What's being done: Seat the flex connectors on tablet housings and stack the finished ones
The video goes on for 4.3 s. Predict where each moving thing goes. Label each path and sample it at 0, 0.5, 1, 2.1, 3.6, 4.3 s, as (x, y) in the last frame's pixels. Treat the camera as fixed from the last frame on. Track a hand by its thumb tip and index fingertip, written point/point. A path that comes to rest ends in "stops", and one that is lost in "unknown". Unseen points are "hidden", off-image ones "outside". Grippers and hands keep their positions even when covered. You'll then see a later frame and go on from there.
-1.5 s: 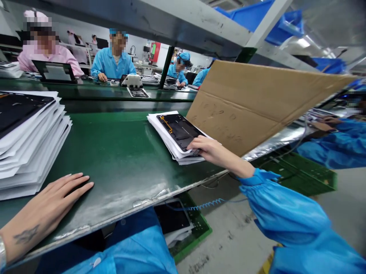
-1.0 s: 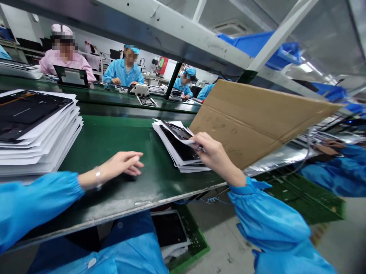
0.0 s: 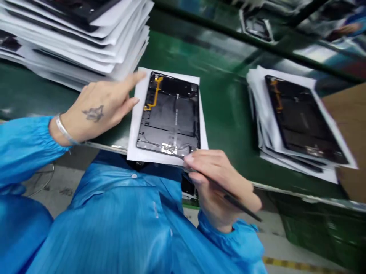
black tablet housing on white paper sheet: (172, 116) (167, 110) (169, 109) (169, 112) (169, 113) (166, 107)
black tweezers: (229, 198) (183, 165) (197, 168) (155, 154) (142, 164) hidden
right hand: (187, 171)/(186, 162) (167, 154)/(159, 146) (178, 155)/(167, 143) (146, 139)/(143, 144) (142, 150)/(136, 139) (163, 146)/(149, 135)

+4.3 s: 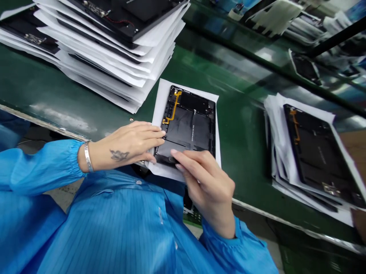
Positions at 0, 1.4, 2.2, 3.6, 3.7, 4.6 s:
black tweezers: hidden hidden hidden (214, 206) (209, 177) (193, 168)
left hand: (157, 161)/(165, 142) (154, 159)/(165, 143) (152, 156)/(163, 141) (153, 160)/(166, 154) (155, 160)/(170, 153) (147, 159)/(158, 157)
right hand: (181, 164)/(169, 152) (164, 163)/(160, 160) (169, 159)/(159, 154) (189, 175)/(186, 166) (186, 165)/(178, 160) (175, 160)/(169, 162)

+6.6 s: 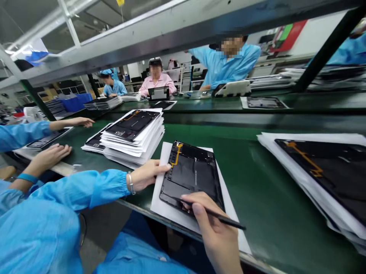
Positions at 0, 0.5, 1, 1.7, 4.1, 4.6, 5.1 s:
black tablet housing on white paper sheet: (192, 177) (174, 114) hidden hidden hidden hidden hidden
black tweezers: (209, 212) (210, 225) (199, 221) (196, 220) hidden hidden (195, 184)
left hand: (174, 166)/(174, 166) (152, 104)/(157, 91) unknown
right hand: (195, 202)/(183, 202) (192, 211)/(182, 210) (185, 210)/(176, 210) (181, 211)/(173, 211) unknown

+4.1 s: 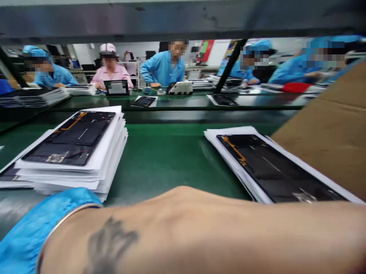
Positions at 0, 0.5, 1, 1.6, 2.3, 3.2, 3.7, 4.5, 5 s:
black tablet housing on white paper sheet: (272, 167) (272, 167) (272, 167) (279, 171) (275, 168) (274, 166) outside (143, 212) (147, 209)
black tweezers: hidden hidden (167, 208) hidden hidden (313, 216) outside (177, 266) (176, 264)

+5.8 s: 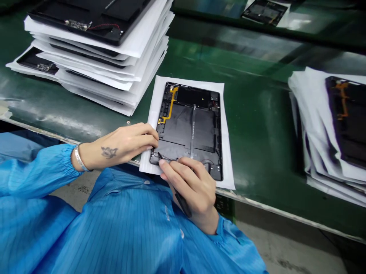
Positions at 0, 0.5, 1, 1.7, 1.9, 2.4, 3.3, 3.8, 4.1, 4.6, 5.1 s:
black tablet housing on white paper sheet: (190, 128) (185, 127) (174, 124) (176, 128) (178, 128) (179, 128) (181, 125) stops
black tweezers: (180, 198) (162, 169) (178, 157) (176, 195) (175, 194) (178, 193) (178, 173) (188, 176) (185, 177) (161, 169) (188, 176)
left hand: (150, 147)/(158, 146) (147, 150)/(158, 146) (146, 150)/(156, 150) (144, 148)/(155, 150) (144, 148)/(155, 150) (154, 151)/(157, 151) (155, 149)/(152, 153) (155, 150)/(154, 152) (156, 147)/(154, 150) (151, 142)/(148, 144) (153, 149)/(153, 152)
right hand: (164, 172)/(159, 165) (166, 155)/(159, 156) (167, 149)/(164, 155) (160, 174)/(154, 164) (164, 171)/(156, 160) (166, 171)/(158, 158) (169, 156)/(165, 156) (173, 157)/(169, 157) (171, 158)/(168, 157) (168, 156)/(160, 162) (176, 156)/(173, 158)

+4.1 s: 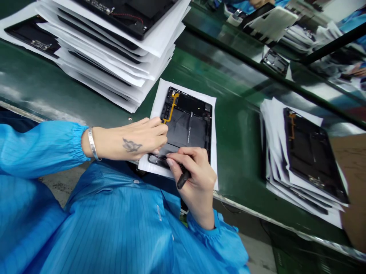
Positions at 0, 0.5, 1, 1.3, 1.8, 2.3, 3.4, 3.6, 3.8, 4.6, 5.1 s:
black tweezers: (182, 177) (159, 168) (186, 176) (193, 177) (186, 177) (184, 175) (178, 175) (177, 175) (176, 176) stops
left hand: (155, 146)/(153, 149) (155, 141)/(150, 142) (153, 148)/(153, 151) (152, 149)/(155, 155) (170, 142)/(165, 145) (168, 145)/(168, 149) stops
right hand: (170, 158)/(167, 157) (167, 156)/(159, 161) (176, 157)/(173, 158) (175, 159)/(172, 155) (171, 156)/(168, 157) stops

